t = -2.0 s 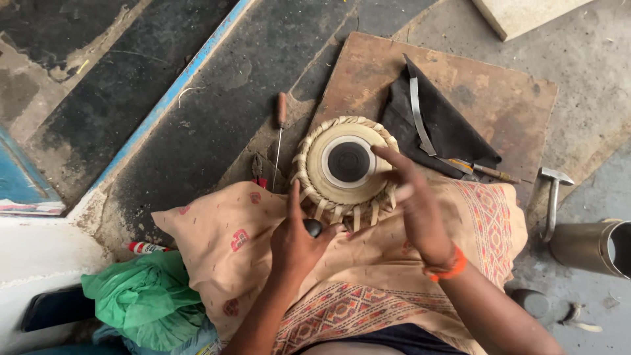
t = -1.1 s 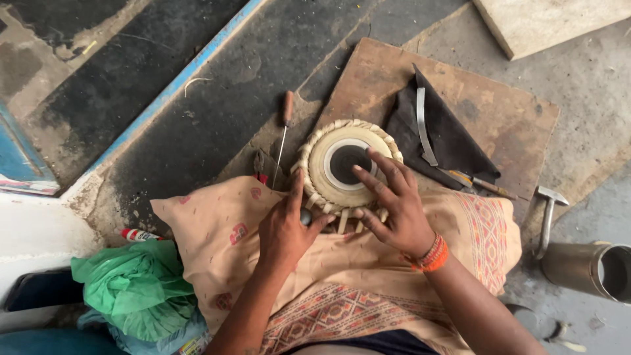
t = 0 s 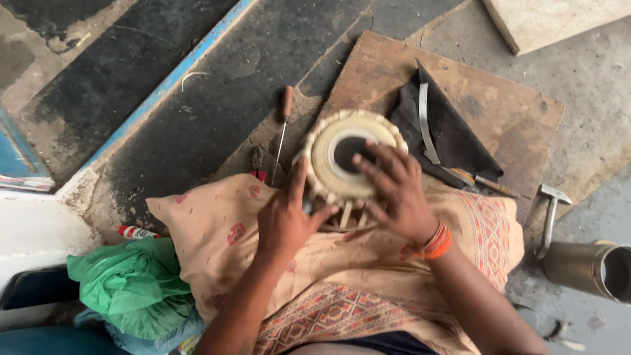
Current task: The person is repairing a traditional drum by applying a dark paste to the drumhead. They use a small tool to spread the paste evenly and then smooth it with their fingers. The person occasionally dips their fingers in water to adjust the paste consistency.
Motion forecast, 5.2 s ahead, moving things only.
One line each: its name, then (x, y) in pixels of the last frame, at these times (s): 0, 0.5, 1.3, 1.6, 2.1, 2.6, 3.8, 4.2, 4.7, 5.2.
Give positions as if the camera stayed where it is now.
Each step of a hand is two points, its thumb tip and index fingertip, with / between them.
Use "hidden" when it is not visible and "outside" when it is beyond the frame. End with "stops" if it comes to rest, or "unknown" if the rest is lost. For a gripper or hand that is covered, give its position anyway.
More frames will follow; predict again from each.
tabla drum with braided rim: (353, 163) (352, 150) (350, 151) (350, 150) (354, 154) (356, 160) (353, 174) stops
smooth black stone: (307, 206) hidden hidden hidden (310, 195) (312, 199) (274, 134) (276, 148) stops
left hand: (336, 207)/(300, 156) (337, 192)/(303, 140) (335, 192)/(303, 142) (335, 191)/(302, 139) (340, 199)/(306, 147) (341, 203)/(306, 151) (279, 108)/(280, 115) (280, 121)/(282, 129) (277, 116)/(283, 129) (278, 121)/(280, 134)
right hand: (357, 200)/(359, 155) (368, 182)/(370, 141) (364, 184)/(360, 138) (366, 175)/(364, 132) (366, 191)/(366, 151) (364, 200)/(356, 167) (367, 232)/(359, 186) (379, 244)/(363, 206) (376, 238)/(368, 192) (377, 234)/(377, 178)

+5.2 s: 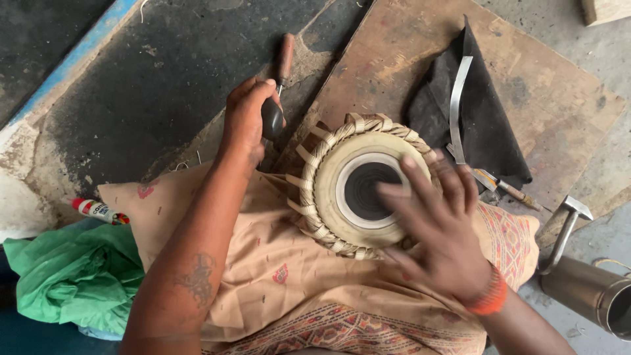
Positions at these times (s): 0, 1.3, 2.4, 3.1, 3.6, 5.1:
tabla drum with braided rim: (368, 188) (363, 176) (363, 181) (355, 170) (347, 160) (337, 150)
smooth black stone: (271, 118) (308, 112) (339, 119) hidden hidden hidden
left hand: (272, 81)/(273, 98) (314, 68)/(318, 64) (383, 57)/(364, 62) (378, 90)/(362, 85) (402, 173)/(404, 157) (375, 132)/(383, 122)
right hand: (385, 261)/(394, 190) (370, 239)/(367, 200) (400, 235)/(396, 171) (362, 231)/(355, 200) (352, 232)/(410, 141) (334, 209)/(412, 127)

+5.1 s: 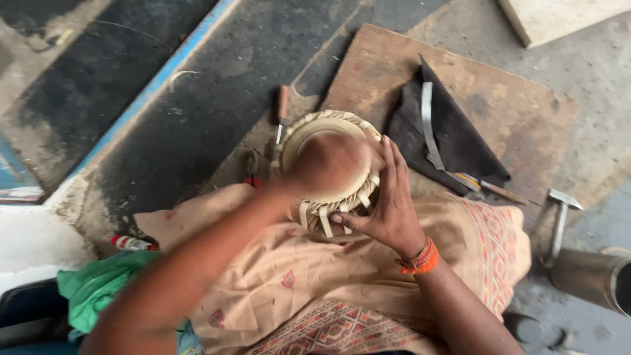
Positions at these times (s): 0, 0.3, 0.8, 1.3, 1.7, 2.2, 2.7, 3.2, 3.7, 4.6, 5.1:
tabla drum with braided rim: (326, 165) (322, 166) (324, 165) (332, 169) (343, 181) (348, 179) (358, 181) (362, 184) (362, 178) (358, 193) (358, 192)
smooth black stone: hidden hidden hidden hidden hidden (395, 282) (444, 237) hidden hidden hidden hidden
left hand: (358, 149)/(363, 140) (378, 149)/(387, 141) (375, 140)/(378, 138) (394, 164)/(402, 148) (377, 123)/(375, 96) (387, 256)/(371, 207) (345, 243)/(330, 184) (341, 246)/(321, 176) (320, 226)/(318, 214) (345, 139)/(353, 131) (345, 138)/(354, 131)
right hand: (334, 221)/(388, 141) (329, 223)/(387, 146) (330, 223)/(387, 148) (340, 227)/(393, 154) (353, 238)/(407, 169) (413, 262)/(390, 249) (423, 224)/(424, 220) (382, 154)/(389, 150) (367, 175)/(358, 159) (349, 178)/(356, 164) (348, 194)/(353, 179)

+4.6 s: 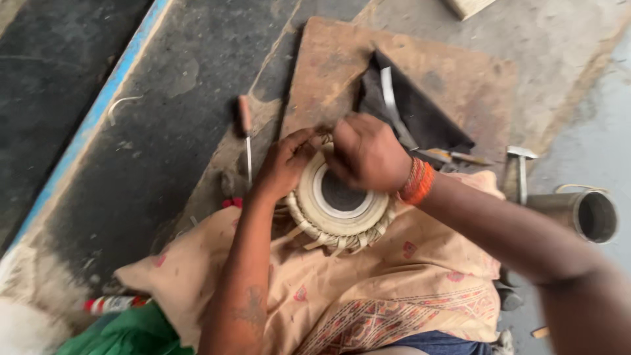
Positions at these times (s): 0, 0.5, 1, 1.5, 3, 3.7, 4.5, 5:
tabla drum with braided rim: (342, 191) (343, 191) (344, 188) (344, 187) (340, 177) (345, 181) stops
left hand: (317, 140)/(321, 130) (318, 139)/(323, 130) (317, 140)/(326, 128) (306, 134)/(319, 134) outside (299, 135)/(307, 123) (301, 145)/(312, 137) (297, 144)/(306, 132)
right hand: (331, 179)/(335, 164) (334, 195)/(337, 180) (325, 225)/(323, 211) (306, 215)/(303, 201) (309, 166)/(305, 158) (299, 191)/(301, 183) (297, 209)/(296, 203) (321, 182)/(320, 177)

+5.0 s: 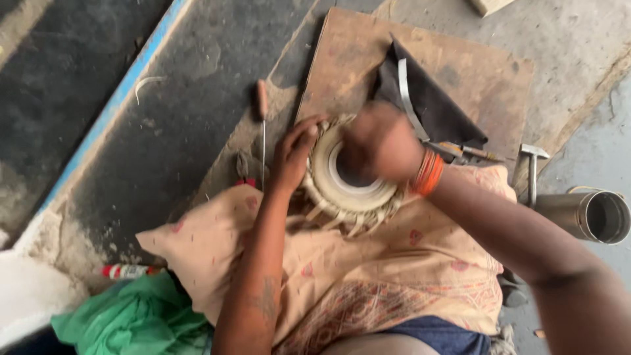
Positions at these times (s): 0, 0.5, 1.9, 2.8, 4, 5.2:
tabla drum with braided rim: (356, 172) (350, 169) (349, 166) (342, 164) (347, 162) (349, 158)
smooth black stone: hidden hidden (378, 247) (292, 212) (322, 238) (299, 199)
left hand: (311, 130)/(321, 119) (307, 129)/(317, 117) (367, 254)/(361, 236) (317, 201)/(297, 188) (348, 232)/(327, 210) (336, 202)/(292, 148)
right hand: (333, 166)/(333, 161) (327, 162)/(326, 158) (374, 198)/(367, 167) (361, 203)/(352, 159) (372, 167)/(376, 123) (363, 183)/(355, 141)

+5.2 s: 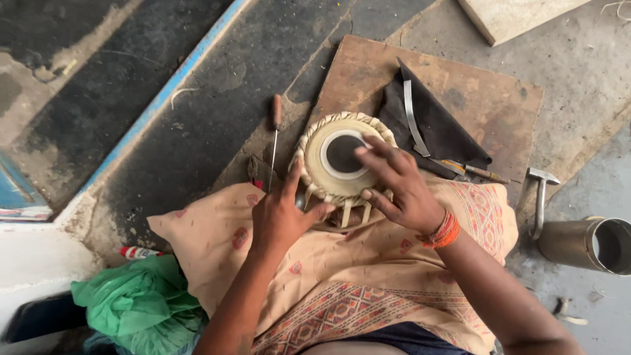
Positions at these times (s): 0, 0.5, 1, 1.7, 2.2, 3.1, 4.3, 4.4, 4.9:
tabla drum with braided rim: (345, 163) (346, 170) (349, 174) (353, 184) (355, 186) (353, 177) stops
smooth black stone: (300, 201) (266, 173) (263, 151) (268, 157) (269, 156) (273, 162) (277, 163) stops
left hand: (335, 208)/(297, 153) (292, 168)/(288, 152) (265, 125)/(266, 132) (272, 129)/(270, 137) (274, 130)/(272, 137) (275, 132)/(276, 138) (281, 133)/(283, 139) stops
right hand: (360, 190)/(353, 148) (363, 228)/(353, 193) (381, 244)/(368, 202) (388, 238)/(383, 196) (386, 258)/(370, 224) (374, 244)/(360, 196) (376, 244)/(364, 190) (373, 244)/(362, 192) (382, 231)/(379, 176)

